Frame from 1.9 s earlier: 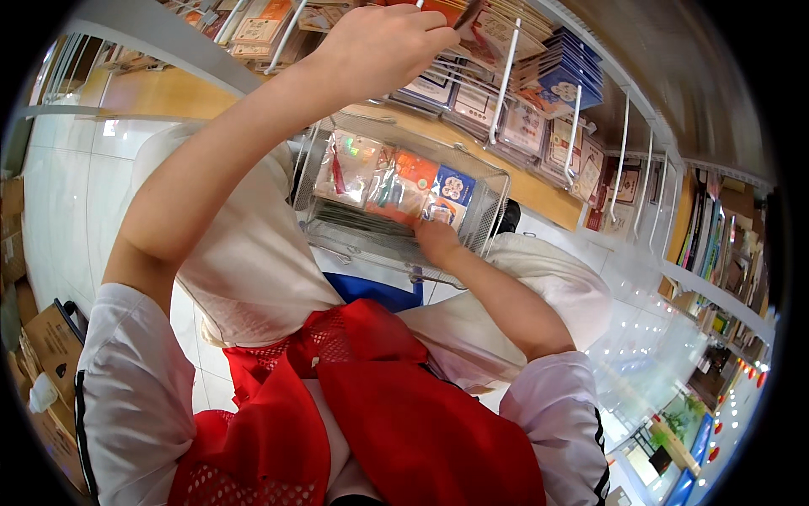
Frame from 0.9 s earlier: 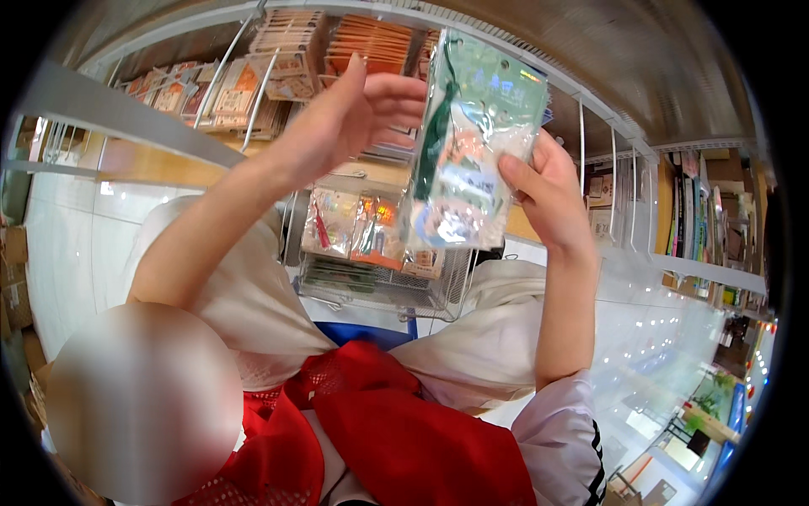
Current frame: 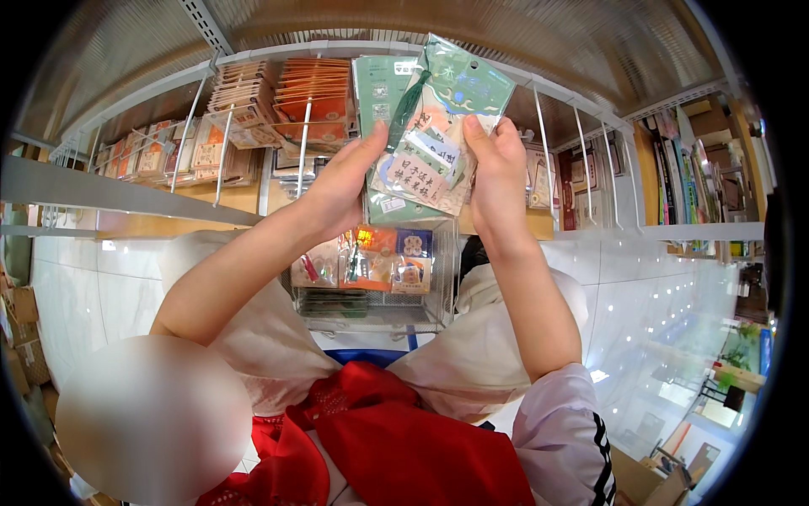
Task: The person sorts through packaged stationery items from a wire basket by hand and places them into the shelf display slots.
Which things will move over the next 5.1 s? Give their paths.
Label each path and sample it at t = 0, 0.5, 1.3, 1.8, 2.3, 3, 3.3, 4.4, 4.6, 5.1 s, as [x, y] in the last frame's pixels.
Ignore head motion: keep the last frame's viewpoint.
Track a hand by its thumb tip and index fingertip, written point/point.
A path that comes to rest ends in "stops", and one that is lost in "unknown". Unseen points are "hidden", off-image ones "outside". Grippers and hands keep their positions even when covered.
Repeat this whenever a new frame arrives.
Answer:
stack of green bookmark packets: [386, 126] [398, 131] [457, 228] [399, 303] [358, 289] [318, 274] [319, 266] [348, 241] [341, 237] [334, 233]
green bookmark packet with pink print: [442, 129] [480, 175] hidden hidden hidden hidden hidden hidden hidden hidden
hook with orange packets: [312, 101] [312, 101] [312, 101] [312, 101] [312, 101] [312, 101] [312, 101] [298, 97] [290, 99] [287, 98]
left hand: [381, 121]/[416, 135] [375, 119]/[386, 122] [439, 237]/[437, 233] [365, 304]/[361, 294] [342, 284]/[341, 284] [331, 270]/[330, 273] [334, 264]/[333, 267] [315, 244]/[315, 246] [308, 239]/[310, 240] [309, 232]/[309, 233]
right hand: [468, 115]/[468, 111] [489, 127]/[500, 102] [514, 173]/[517, 162] [472, 157]/[484, 135] [306, 85]/[306, 72] [250, 60]/[253, 53] [247, 60]/[249, 55] [320, 47]/[315, 40] [312, 48]/[306, 43] [317, 50]/[306, 45]

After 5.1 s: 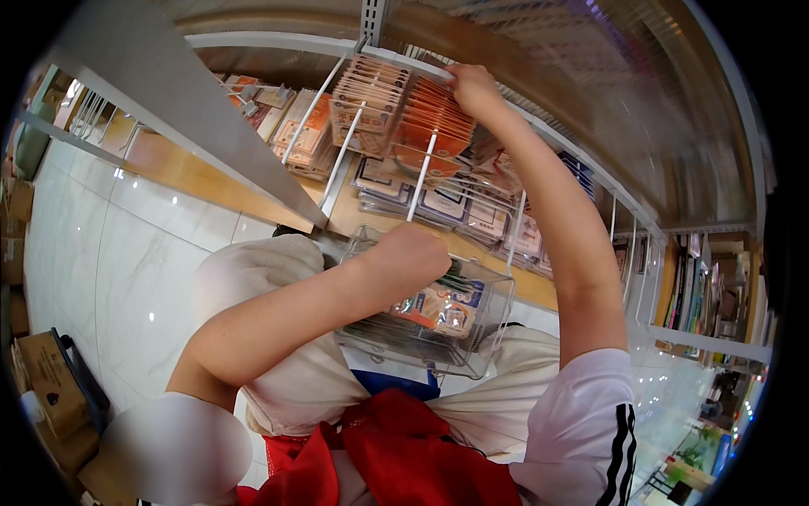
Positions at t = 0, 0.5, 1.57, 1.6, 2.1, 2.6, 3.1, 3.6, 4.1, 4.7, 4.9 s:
stack of green bookmark packets: [445, 278] [446, 280] [462, 285] [462, 285] [463, 296] [460, 296] [462, 298] [452, 293] [434, 282] [453, 321] [514, 321]
hook with tan packets: [497, 167] [497, 167] [506, 152] stops
hook with blue packets: [579, 173] [579, 173] [579, 173] [579, 173] [565, 189] [567, 192] [557, 184] stops
white metal display hook: [613, 221] [613, 221] [613, 221] [613, 221] [613, 221] [613, 231] [613, 239] [612, 247] [596, 237] [589, 236] [614, 250]
left hand: [419, 269]/[419, 269] [418, 273]/[421, 270] [438, 274]/[441, 273] [439, 274]/[442, 274] [436, 286]/[435, 286] [429, 287]/[431, 285] [431, 286]/[432, 287] [423, 285]/[424, 282] [411, 284]/[407, 272] [436, 324]/[428, 305] [506, 321]/[493, 309]
right hand: [457, 85]/[446, 74] [486, 80]/[484, 72] [509, 109]/[507, 101] [510, 109]/[508, 101] [574, 152]/[574, 143] [574, 156]/[576, 145] [562, 146]/[562, 135] [602, 164]/[602, 157] [603, 174]/[603, 164] [593, 169]/[594, 159] [632, 184]/[627, 172]

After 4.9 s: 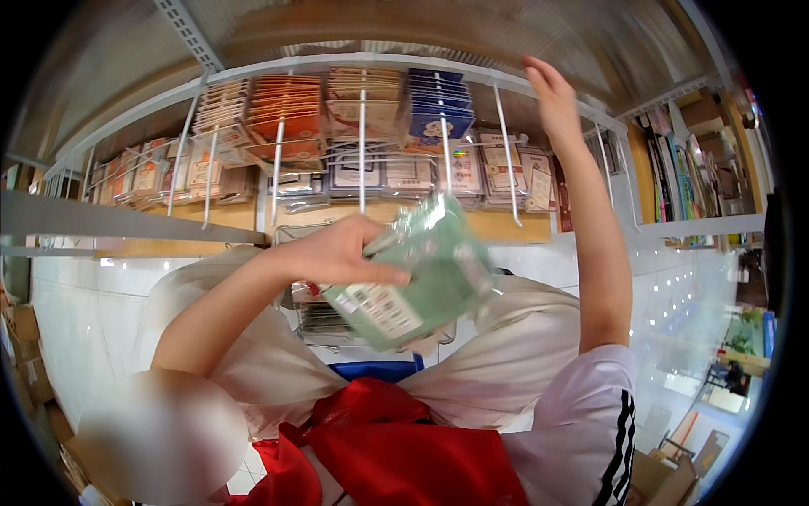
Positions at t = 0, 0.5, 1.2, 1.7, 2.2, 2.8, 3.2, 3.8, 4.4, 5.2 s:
stack of green bookmark packets: [415, 276] [453, 210] [454, 174] [428, 323] [419, 316] [413, 316] [414, 317] [407, 303] [465, 219] [438, 175]
green bookmark packet with pink print: hidden hidden [517, 149] [532, 237] [514, 258] [519, 269] [496, 202] [482, 109] [491, 107] [491, 107]
green bookmark packet with leaf print: hidden hidden hidden hidden hidden hidden hidden hidden [465, 219] [547, 107]
left hand: [398, 278]/[389, 269] [432, 196]/[438, 197] [431, 161]/[440, 166] [405, 316]/[412, 309] [401, 301]/[403, 295] [395, 302]/[399, 295] [397, 302]/[399, 297] [390, 284]/[390, 280] [449, 227]/[448, 219] [421, 151]/[435, 166]
right hand: [532, 73]/[525, 63] [504, 211]/[503, 169] [502, 195]/[528, 162] [538, 230]/[536, 214] [526, 249]/[520, 246] [531, 254]/[525, 258] [508, 195]/[505, 207] [490, 107]/[489, 114] [579, 120]/[549, 117] [549, 141]/[550, 146]

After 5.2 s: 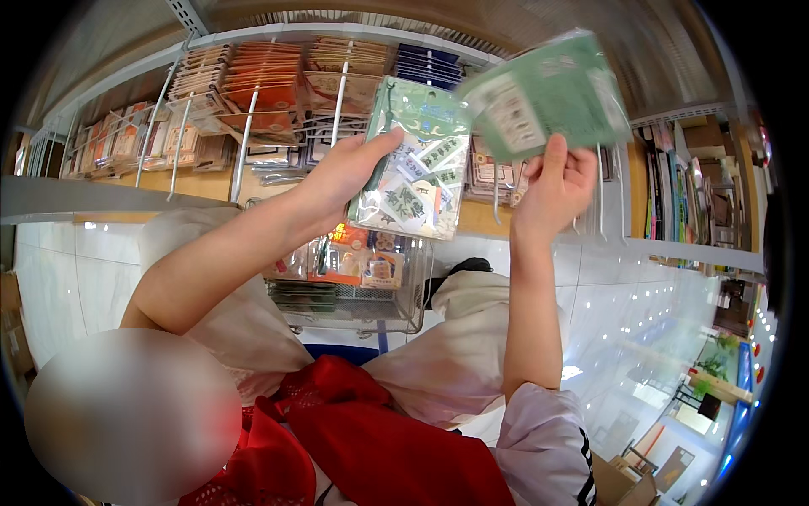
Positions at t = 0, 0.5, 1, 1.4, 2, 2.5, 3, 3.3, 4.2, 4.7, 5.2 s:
stack of green bookmark packets: [415, 158] [394, 138] [401, 137] [441, 210] [423, 283] [420, 287] [398, 283] [398, 272] [429, 153] [415, 96] [420, 118]
green bookmark packet with leaf print: [546, 99] [425, 157] [499, 156] [516, 232] [484, 256] [475, 250] [463, 146] [476, 116] hidden hidden hidden
green bookmark packet with dark tassel: [415, 158] [408, 148] [401, 137] [436, 212] hidden hidden hidden hidden [429, 165] [468, 137] [503, 192]
left hand: [398, 130]/[414, 148] [401, 132]/[402, 138] [389, 106]/[387, 113] [408, 223]/[410, 195] [413, 280]/[428, 271] [408, 283]/[423, 276] [391, 276]/[400, 272] [391, 266]/[395, 263] [414, 128]/[417, 129] [398, 94]/[410, 100] [397, 153]/[407, 151]
right hand: [543, 136]/[543, 142] [506, 148]/[511, 128] [546, 137]/[541, 122] [543, 179]/[533, 178] [503, 219]/[504, 210] [500, 216]/[505, 209] [503, 138]/[504, 137] [506, 101]/[510, 101] [550, 110]/[534, 97] [521, 119]/[511, 105] [515, 115]/[485, 115]

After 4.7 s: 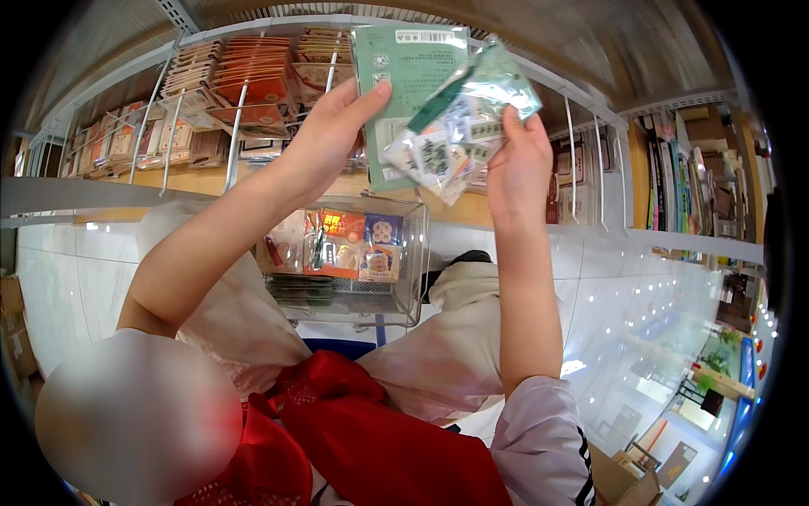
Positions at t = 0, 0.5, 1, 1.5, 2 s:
stack of green bookmark packets: [404, 82] [408, 103] [406, 76] [350, 71] [328, 40]
green bookmark packet with dark tassel: [461, 124] [497, 178] [429, 185] [391, 198] [389, 197]
left hand: [385, 80]/[400, 87] [383, 139]/[393, 136] [341, 33]/outside [345, 37]/[405, 50] [272, 14]/[319, 18]
right hand: [516, 104]/[505, 91] [508, 99]/[477, 100] [462, 109]/[440, 115] [418, 121]/[399, 128] [419, 125]/[401, 134]

